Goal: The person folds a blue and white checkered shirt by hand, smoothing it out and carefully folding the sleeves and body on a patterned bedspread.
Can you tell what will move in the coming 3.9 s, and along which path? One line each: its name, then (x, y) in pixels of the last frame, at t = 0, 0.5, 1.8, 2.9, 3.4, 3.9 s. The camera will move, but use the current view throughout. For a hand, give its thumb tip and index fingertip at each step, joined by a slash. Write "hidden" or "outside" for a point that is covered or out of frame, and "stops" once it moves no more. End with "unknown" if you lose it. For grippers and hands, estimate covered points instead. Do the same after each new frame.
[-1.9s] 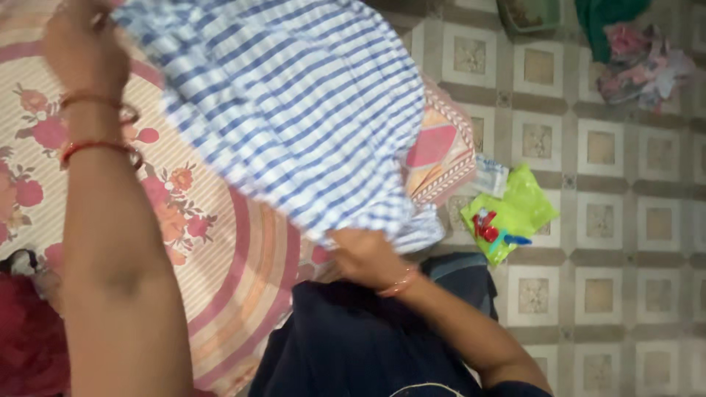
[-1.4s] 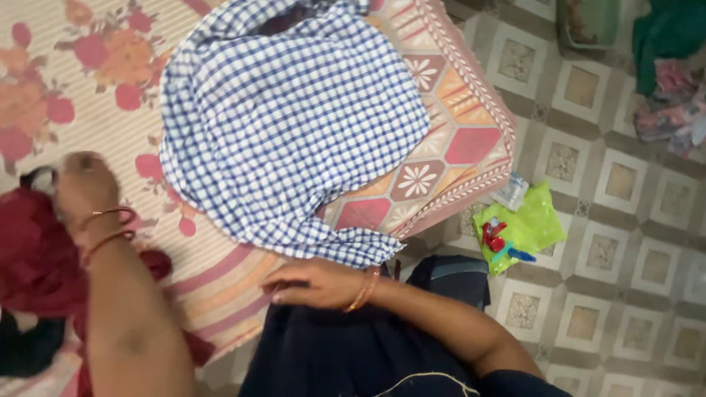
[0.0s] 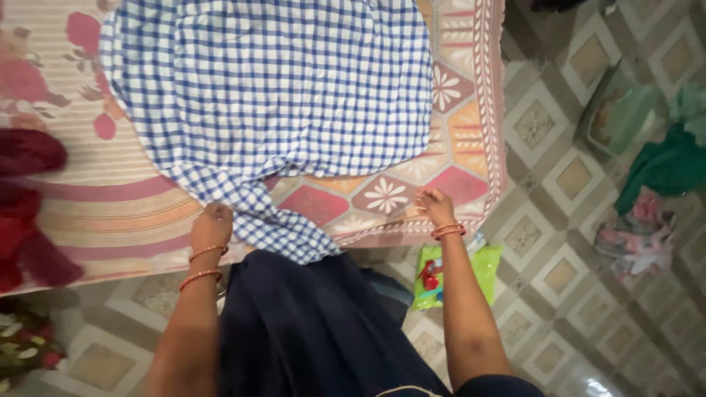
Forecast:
blue and white checkered shirt: (270, 83) (287, 103) (302, 90) (280, 59) (269, 19) outside
left hand: (232, 207)/(225, 210) (279, 192)/(271, 171) (220, 161)/(207, 168) outside outside outside
right hand: (422, 191)/(419, 188) (427, 152)/(429, 145) (387, 155)/(392, 145) (345, 88)/(363, 63) (327, 94)/(353, 64) (329, 89)/(357, 58)

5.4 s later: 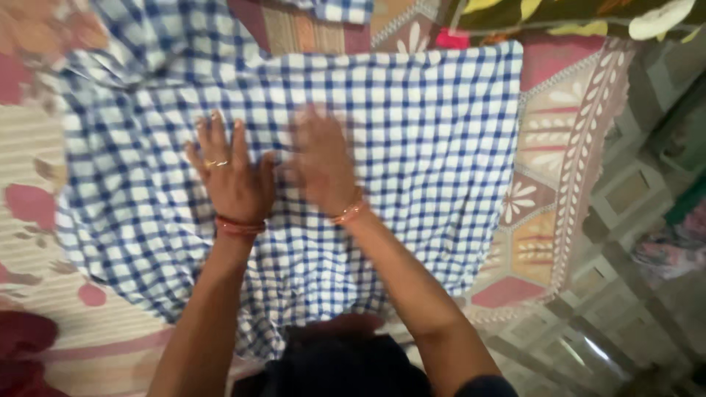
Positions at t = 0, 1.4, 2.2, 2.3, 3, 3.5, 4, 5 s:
blue and white checkered shirt: (298, 182) (308, 162) (304, 159) (317, 157) (297, 162) (292, 149) (293, 142) (305, 166)
left hand: (258, 142)/(227, 114) (246, 132)/(202, 100) (127, 252)/(82, 242) (122, 253)/(80, 241) (250, 208)/(209, 180) (276, 246)/(239, 214) (290, 289)/(271, 254) (310, 283)/(274, 235)
right hand: (306, 141)/(318, 102) (498, 216)/(497, 211) (363, 208)/(391, 183) (399, 211)/(434, 189) (403, 172)/(443, 144) (475, 277)/(471, 273) (474, 268)/(482, 262) (473, 258)/(512, 251)

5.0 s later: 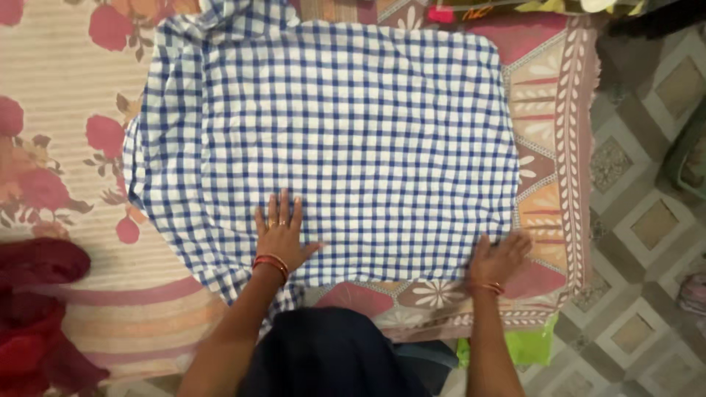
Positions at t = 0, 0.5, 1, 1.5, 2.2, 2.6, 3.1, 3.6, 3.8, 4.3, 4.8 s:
blue and white checkered shirt: (325, 154) (316, 155) (319, 172) (316, 140) (319, 156) (331, 149) (331, 149) (322, 144) (337, 141) (343, 127) (341, 121)
left hand: (324, 240)/(296, 196) (275, 173)/(243, 135) (329, 117)/(298, 86) (346, 87)/(313, 59) (339, 96)/(306, 67) (313, 113)/(294, 92) (236, 313)/(230, 306) (269, 355)/(264, 334) (272, 364)/(268, 341) outside/(275, 360) outside/(218, 369)
right hand: (475, 231)/(513, 225) (384, 156)/(412, 137) (387, 160)/(414, 142) (376, 130)/(398, 100) (438, 185)/(469, 173) (445, 180)/(473, 166) (400, 316)/(409, 299) (343, 346)/(354, 322) (339, 342)/(345, 330) (299, 360)/(300, 353) (387, 343)/(384, 327)

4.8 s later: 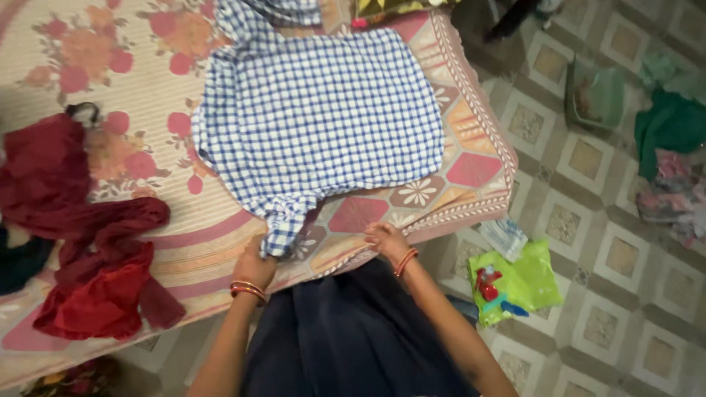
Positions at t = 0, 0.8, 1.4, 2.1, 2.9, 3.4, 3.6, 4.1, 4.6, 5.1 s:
blue and white checkered shirt: (314, 116) (305, 150) (305, 173) (303, 158) (294, 156) (288, 158) (285, 155) (279, 151) (281, 155) (272, 158)
left hand: (272, 254)/(266, 235) (219, 197)/(210, 184) (209, 118)/(174, 97) (213, 212)/(189, 209) (193, 201)/(191, 205) (273, 196)/(265, 186) (316, 177)/(313, 171) (377, 141)/(378, 135) (352, 144)/(351, 136) (296, 167)/(277, 154)
right hand: (373, 230)/(371, 226) (410, 198)/(415, 202) (391, 158)/(402, 154) (394, 186)/(398, 169) (418, 185)/(426, 184) (415, 171)/(415, 165) (409, 168)/(410, 164) (419, 170)/(418, 169) (369, 157)/(370, 145) (386, 167)/(402, 151)

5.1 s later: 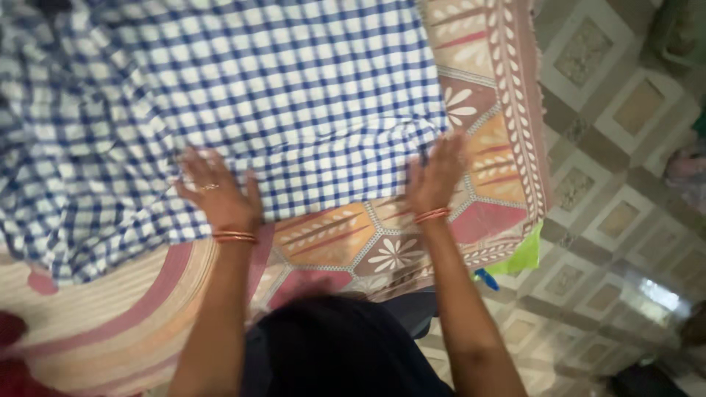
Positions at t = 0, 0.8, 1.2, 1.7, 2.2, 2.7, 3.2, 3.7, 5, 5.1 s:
blue and white checkered shirt: (210, 116) (239, 111) (241, 102) (227, 100) (226, 114) (196, 137) (200, 138) (197, 144) (199, 133) (198, 129)
left hand: (254, 172)/(213, 151) (340, 180)/(322, 151) (340, 176)/(323, 146) (341, 180)/(322, 148) (342, 181)/(326, 148) (340, 180)/(326, 146) (154, 209)/(103, 188) (65, 255)/(35, 271) (287, 164)/(266, 132) (287, 164)/(267, 131)
right hand: (411, 160)/(441, 135) (384, 171)/(406, 145) (386, 170)/(407, 145) (389, 129)/(410, 97) (348, 176)/(354, 153) (346, 178)/(352, 151) (335, 184)/(347, 157) (331, 188)/(343, 161) (343, 188)/(357, 163) (345, 188)/(358, 163)

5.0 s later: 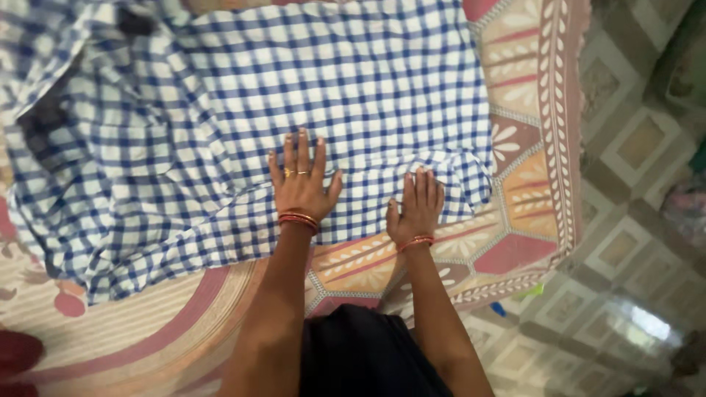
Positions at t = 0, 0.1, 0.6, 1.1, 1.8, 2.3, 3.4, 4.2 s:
blue and white checkered shirt: (254, 138) (254, 133) (290, 129) (317, 123) (312, 115) (305, 122) (297, 133) (310, 132)
left hand: (339, 173)/(321, 139) (339, 172)/(322, 139) (340, 170)/(321, 138) (347, 162)/(330, 129) (345, 158)/(329, 125) (342, 157)/(324, 125) (204, 49)/(150, 0) (122, 12)/(116, 15)
right hand: (393, 199)/(410, 174) (395, 199)/(411, 174) (400, 194)/(414, 171) (404, 193)/(417, 171) (401, 189)/(413, 169) (398, 187)/(410, 166) (403, 185)/(419, 161) (349, 186)/(354, 167)

